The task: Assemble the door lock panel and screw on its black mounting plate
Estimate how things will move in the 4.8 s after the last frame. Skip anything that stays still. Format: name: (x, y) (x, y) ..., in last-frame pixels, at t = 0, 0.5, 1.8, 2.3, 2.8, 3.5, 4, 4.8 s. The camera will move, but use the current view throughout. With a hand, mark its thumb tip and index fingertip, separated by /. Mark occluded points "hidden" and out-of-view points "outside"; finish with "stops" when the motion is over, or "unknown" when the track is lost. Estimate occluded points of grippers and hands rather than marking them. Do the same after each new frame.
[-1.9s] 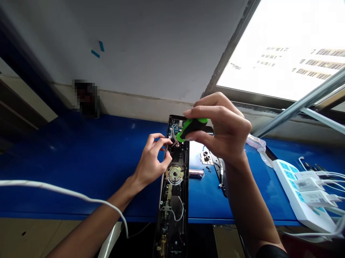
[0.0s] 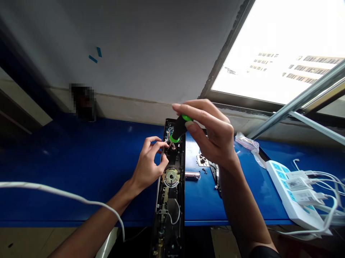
green and black screwdriver: (179, 129) (179, 131) (226, 131) (222, 143) (230, 141) (220, 130) (217, 126) (210, 127)
left hand: (164, 155)/(169, 147) (163, 155)/(168, 148) (166, 151)/(170, 139) (198, 165)/(197, 164) (189, 158)/(197, 156) (173, 157)/(175, 155) (172, 158)/(176, 154) (172, 162)/(180, 158)
right hand: (186, 129)/(174, 110) (190, 130)/(174, 110) (210, 140)/(240, 112) (215, 147)/(223, 131) (219, 146)/(237, 129) (206, 133)/(233, 109) (205, 130)/(231, 107) (199, 133)/(222, 104)

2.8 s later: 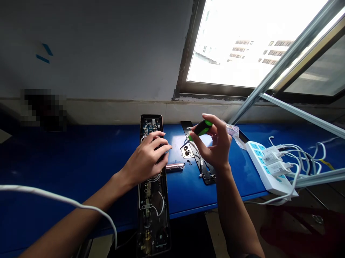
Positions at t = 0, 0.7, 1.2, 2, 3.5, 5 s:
green and black screwdriver: (199, 130) (178, 121) (176, 117) (171, 119) (159, 130) (156, 133)
left hand: (167, 153)/(175, 150) (150, 155)/(152, 153) (149, 156)/(152, 152) (150, 161)/(156, 154) (150, 160)/(156, 150) (151, 162)/(157, 150)
right hand: (192, 136)/(202, 117) (169, 126)/(185, 97) (168, 123)/(183, 95) (163, 127)/(176, 93) (171, 132)/(160, 111) (166, 133)/(154, 113)

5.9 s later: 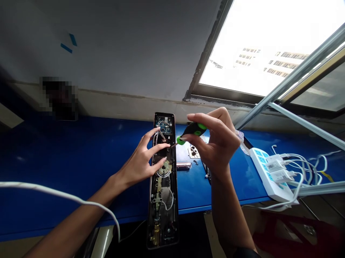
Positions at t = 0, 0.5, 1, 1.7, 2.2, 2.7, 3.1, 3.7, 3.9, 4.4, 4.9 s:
green and black screwdriver: (190, 133) (190, 131) (192, 132) (212, 130) (208, 133) (206, 122) (198, 121) (198, 123) (188, 122) (173, 124) (166, 123)
left hand: (164, 158)/(169, 147) (165, 158)/(170, 146) (165, 158)/(170, 146) (179, 160)/(185, 153) (180, 159)/(185, 153) (161, 157)/(164, 149) (159, 154)/(162, 152) (162, 157)/(163, 153) (163, 158)/(163, 148) (161, 156)/(162, 146) (162, 157)/(161, 141)
right hand: (183, 135)/(192, 116) (189, 136)/(189, 110) (189, 137)/(194, 112) (204, 137)/(211, 117) (201, 138)/(209, 123) (195, 123)/(218, 102) (188, 123)/(209, 104) (186, 125)/(211, 106) (175, 128)/(196, 103) (161, 135)/(170, 107) (176, 120)/(161, 100)

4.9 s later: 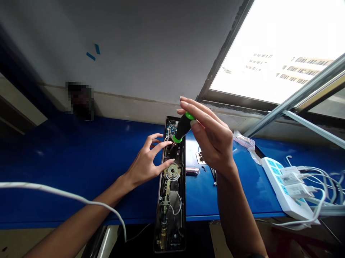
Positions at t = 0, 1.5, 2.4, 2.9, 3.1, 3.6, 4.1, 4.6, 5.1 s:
green and black screwdriver: (183, 128) (182, 131) (183, 135) (187, 133) (184, 133) (201, 126) (214, 145) (195, 166) (195, 175)
long door lock panel: (172, 182) (172, 182) (172, 182) (172, 182) (172, 182) (172, 180) (171, 167) stops
left hand: (171, 160)/(171, 144) (172, 160)/(173, 145) (171, 160)/(172, 146) (171, 161)/(173, 146) (171, 160)/(173, 147) (170, 157)/(172, 146) (170, 147)/(171, 139) (189, 155)/(194, 152) (194, 161)/(196, 162)
right hand: (192, 126)/(181, 106) (188, 131)/(180, 108) (180, 134)/(182, 119) (186, 131)/(187, 114) (189, 133)/(185, 110) (196, 131)/(206, 104) (204, 147)/(212, 140) (192, 169)/(191, 168) (205, 156)/(204, 154)

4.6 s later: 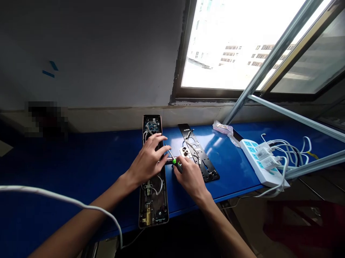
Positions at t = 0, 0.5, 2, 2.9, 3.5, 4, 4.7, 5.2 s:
green and black screwdriver: (177, 163) (177, 171) (176, 171) (213, 152) (210, 152) (208, 153) (215, 145) (153, 153)
left hand: (167, 153)/(172, 149) (174, 158)/(177, 158) (148, 156)/(158, 150) (181, 164)/(181, 167) (180, 164)/(179, 167) (180, 164)/(178, 167) (175, 161)/(177, 162) (150, 172)/(151, 173)
right hand: (176, 165)/(175, 165) (187, 150)/(186, 149) (171, 161)/(175, 159) (205, 152)/(214, 143) (204, 153)/(212, 143) (202, 153)/(209, 144) (203, 146)/(220, 133) (148, 162)/(147, 137)

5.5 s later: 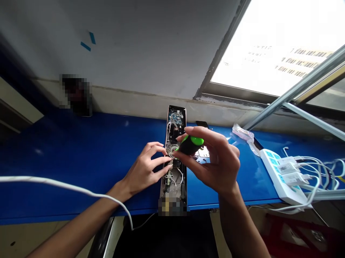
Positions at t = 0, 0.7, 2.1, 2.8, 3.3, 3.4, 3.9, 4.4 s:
green and black screwdriver: (189, 145) (181, 150) (181, 152) (181, 154) (178, 149) (179, 150) (175, 152) (224, 147)
left hand: (169, 164)/(170, 162) (169, 165)/(171, 162) (169, 167)/(172, 156) (169, 167)/(171, 155) (169, 168)/(170, 155) (169, 168)/(170, 155) (170, 168)/(169, 155) (192, 164)/(197, 158)
right hand: (177, 155)/(186, 132) (174, 158)/(173, 135) (186, 151)/(175, 135) (177, 155)/(173, 136) (182, 152)/(173, 127) (180, 153)/(170, 132) (174, 160)/(162, 144) (221, 149)/(223, 135)

